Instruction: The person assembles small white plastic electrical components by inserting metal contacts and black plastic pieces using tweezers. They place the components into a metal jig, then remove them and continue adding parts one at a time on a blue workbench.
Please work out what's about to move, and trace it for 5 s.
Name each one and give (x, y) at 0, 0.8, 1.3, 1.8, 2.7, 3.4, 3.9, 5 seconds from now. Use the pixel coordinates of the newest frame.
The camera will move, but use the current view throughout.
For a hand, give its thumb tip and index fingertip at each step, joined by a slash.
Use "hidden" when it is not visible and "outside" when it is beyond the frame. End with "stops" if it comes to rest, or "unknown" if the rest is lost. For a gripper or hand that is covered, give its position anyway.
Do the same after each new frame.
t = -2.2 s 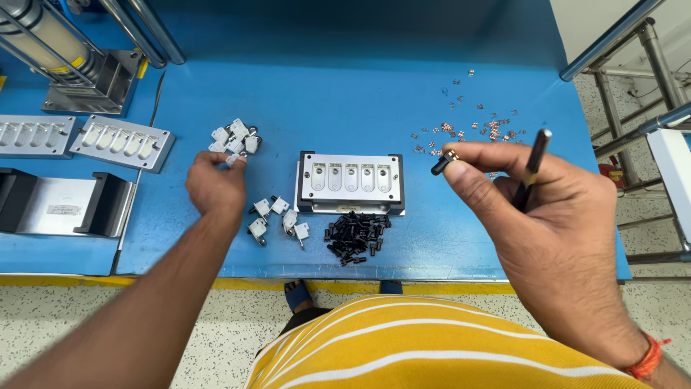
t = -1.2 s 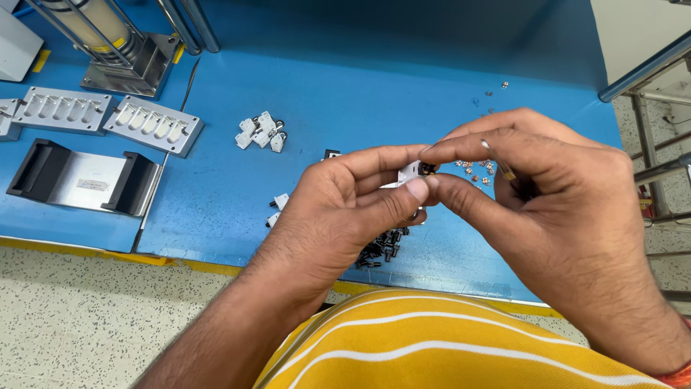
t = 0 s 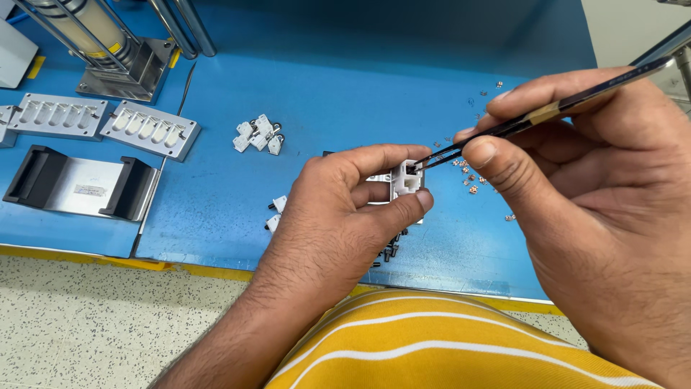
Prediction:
black tweezers: (543, 113) (570, 138) (568, 197) (547, 195) (478, 237) (473, 156) (468, 157) (445, 227)
white plastic switch housing: (407, 180) (408, 189) (311, 230) (294, 234) (299, 241) (299, 241) (299, 241) hidden
black plastic plunger: hidden hidden hidden hidden hidden hidden (427, 245) (405, 243)
left hand: (431, 201)/(428, 159) (417, 224)/(417, 189) (326, 242)/(309, 228) (297, 246)/(287, 230) (381, 259)/(395, 244) (402, 267)/(410, 254) (419, 247)/(425, 243) (401, 238)/(400, 239)
right hand: (478, 145)/(509, 106) (480, 176)/(512, 142) (528, 214)/(533, 204) (528, 205)/(515, 207) (462, 249)/(462, 244) (459, 175)/(468, 167) (455, 176)/(465, 172) (413, 263)/(433, 250)

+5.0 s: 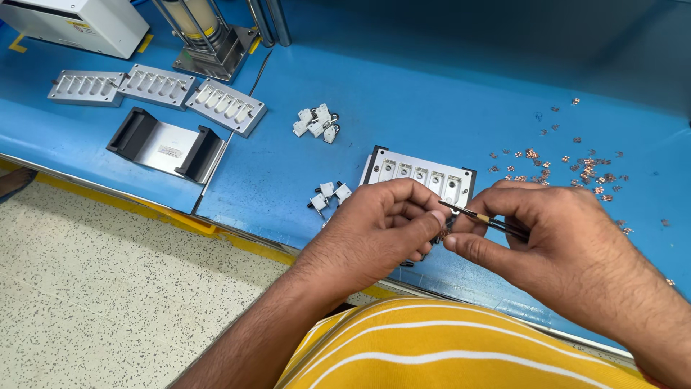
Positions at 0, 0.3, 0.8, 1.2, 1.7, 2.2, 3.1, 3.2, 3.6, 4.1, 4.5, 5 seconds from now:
black tweezers: (488, 220) (483, 222) (487, 242) (508, 226) (549, 136) (549, 133) (555, 135) (546, 147) (574, 157) (541, 199) outside (673, 169)
white plastic switch housing: (330, 134) (330, 134) (330, 134) (330, 134) (330, 134) (330, 134) (330, 134) (330, 134) (330, 134) (330, 134) (331, 131) (391, 136)
black plastic plunger: (445, 227) (444, 232) (441, 274) (454, 248) (466, 170) (466, 174) (471, 172) (473, 171) (472, 155) (502, 154) (609, 152) (575, 149)
small copper contact: hidden hidden (444, 276) (455, 231) (470, 173) (473, 178) (476, 167) (478, 165) (477, 150) hidden hidden hidden
left hand: (442, 220)/(440, 223) (439, 240)/(439, 235) (428, 266)/(434, 257) (448, 247)/(451, 245) (460, 155)/(465, 167) (462, 159)/(468, 174) (453, 156)/(470, 188) (457, 154)/(469, 184) (454, 142)/(464, 164) (479, 142)/(474, 175) (343, 136)/(327, 123) (394, 145)/(387, 133)
right hand: (449, 249)/(471, 241) (448, 252)/(466, 242) (436, 282)/(440, 264) (463, 263)/(458, 248) (494, 187)/(497, 172) (485, 185)/(488, 171) (502, 178)/(501, 166) (498, 170)/(501, 161) (484, 169)/(490, 141) (497, 167)/(518, 128) (598, 174)/(607, 150) (604, 160)/(576, 153)

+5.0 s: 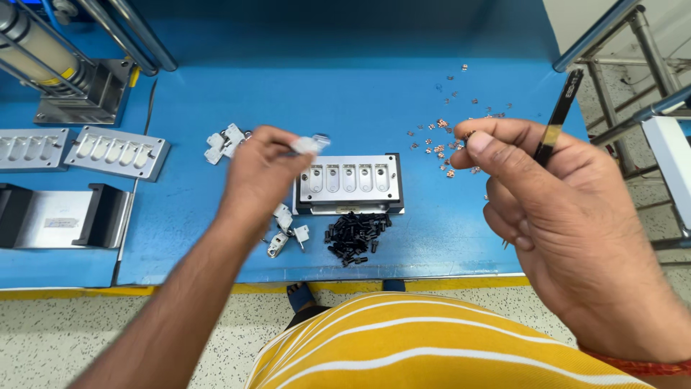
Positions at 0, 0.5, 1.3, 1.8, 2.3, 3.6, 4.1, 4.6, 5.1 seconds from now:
black tweezers: (548, 140) (491, 138) (457, 93) (524, 52) (501, 80) (525, 98) (516, 103) (501, 143) (534, 150)
white plastic switch housing: (309, 145) (389, 167) (388, 161) (386, 154) (388, 156) (390, 159) (393, 161) (286, 207) (357, 235)
black plastic plunger: (468, 137) (399, 148) (388, 148) (387, 144) (388, 146) (390, 153) hidden hidden hidden
left hand: (309, 160)/(300, 149) (377, 160)/(404, 142) (376, 167)/(391, 142) (400, 175)/(392, 138) (403, 180)/(398, 138) (405, 190)/(398, 141) (403, 195)/(397, 148) (295, 220)/(286, 200) (359, 255)/(355, 237)
right hand: (493, 145)/(470, 139) (410, 154)/(400, 121) (442, 123)/(432, 110) (478, 77)/(511, 38) (439, 110)/(466, 76) (447, 126)/(474, 92) (422, 144)/(454, 107) (480, 162)/(551, 74) (536, 151)/(580, 131)

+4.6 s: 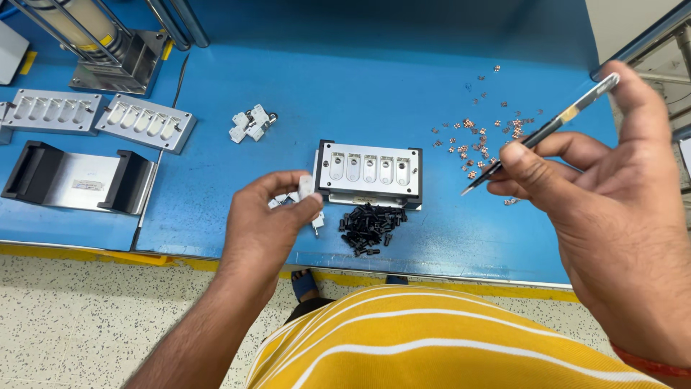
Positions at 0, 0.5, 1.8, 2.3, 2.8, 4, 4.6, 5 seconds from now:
black tweezers: (542, 134) (572, 149) (481, 143) (483, 142) (457, 199) (373, 182) (380, 110) (436, 90)
white plastic switch housing: (307, 188) (372, 225) (425, 229) stops
black plastic plunger: hidden hidden hidden hidden (391, 237) (300, 242) (264, 148) (326, 115)
small copper contact: hidden hidden hidden hidden (394, 219) (311, 218) (288, 132) (337, 106)
left hand: (318, 198)/(310, 178) (375, 242)/(372, 225) (388, 252)/(396, 237) (422, 245)/(419, 235) (388, 253)/(386, 229) (294, 261)/(294, 234) (247, 168)/(257, 140) (296, 124)/(300, 108)
right hand: (518, 152)/(604, 66) (575, 148)/(622, 134) (464, 158)/(470, 152) (457, 160)/(462, 150) (410, 229)/(400, 212) (331, 223)/(317, 208) (301, 148)/(304, 128) (350, 126)/(352, 99)

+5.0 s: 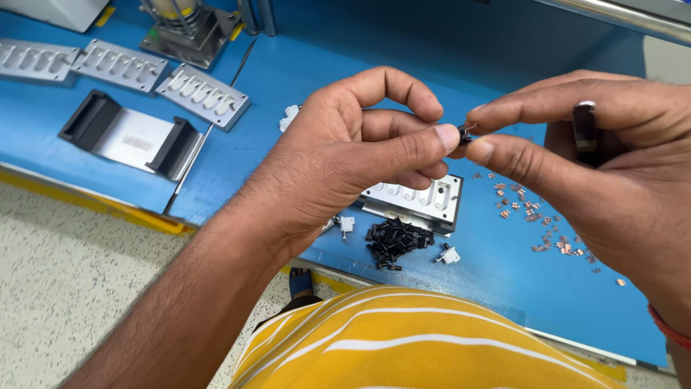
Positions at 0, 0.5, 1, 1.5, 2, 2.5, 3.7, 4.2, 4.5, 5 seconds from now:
black tweezers: (585, 136) (574, 164) (574, 240) (611, 277) (526, 202) (477, 194) hidden (612, 117) (607, 124) (619, 123)
white plastic switch housing: (285, 124) (285, 124) (282, 125) (279, 125) (384, 184) (385, 183) (436, 157) (456, 173) (459, 175) (470, 180)
black plastic plunger: (463, 135) (476, 150) (488, 214) (523, 242) (443, 173) (396, 185) (457, 147) (477, 167) (481, 168) (494, 171)
left hand: (447, 140)/(436, 123) (464, 153)/(452, 123) (327, 133)/(305, 113) (296, 129)/(280, 122) (378, 185)/(385, 175) (376, 194)/(394, 169) (476, 187)/(466, 140) (498, 207)/(486, 160) (504, 207)/(491, 159) (514, 218)/(502, 162)
right hand: (479, 150)/(486, 125) (480, 160)/(482, 138) (511, 231)/(505, 218) (544, 260)/(541, 246) (456, 189)/(468, 164) (408, 199)/(416, 164) unknown

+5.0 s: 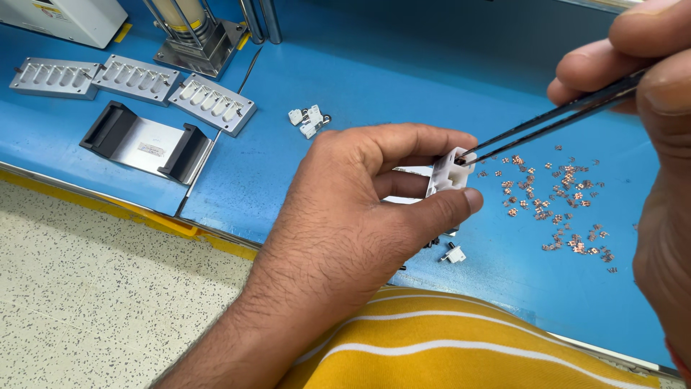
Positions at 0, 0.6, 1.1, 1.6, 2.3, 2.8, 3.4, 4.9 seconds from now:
black tweezers: (578, 108) (588, 115) (597, 120) (608, 122) (634, 131) (558, 297) (556, 240) (560, 225)
white plastic switch housing: (451, 173) (456, 180) (455, 185) (457, 187) (344, 161) (343, 161) (357, 166) (357, 166)
left hand: (477, 204)/(471, 152) (480, 211)/(486, 150) (478, 210)/(487, 155) (483, 215)/(491, 160) (356, 174)/(349, 150) (347, 172)/(345, 156) (424, 253)/(422, 236) (424, 230)/(428, 229)
right hand: (662, 104)/(604, 101) (679, 84)/(616, 91) outside/(630, 149) (557, 151)/(573, 105) (603, 143)/(623, 114) (547, 304)/(556, 281) (530, 246)/(537, 245) (535, 232)/(541, 225)

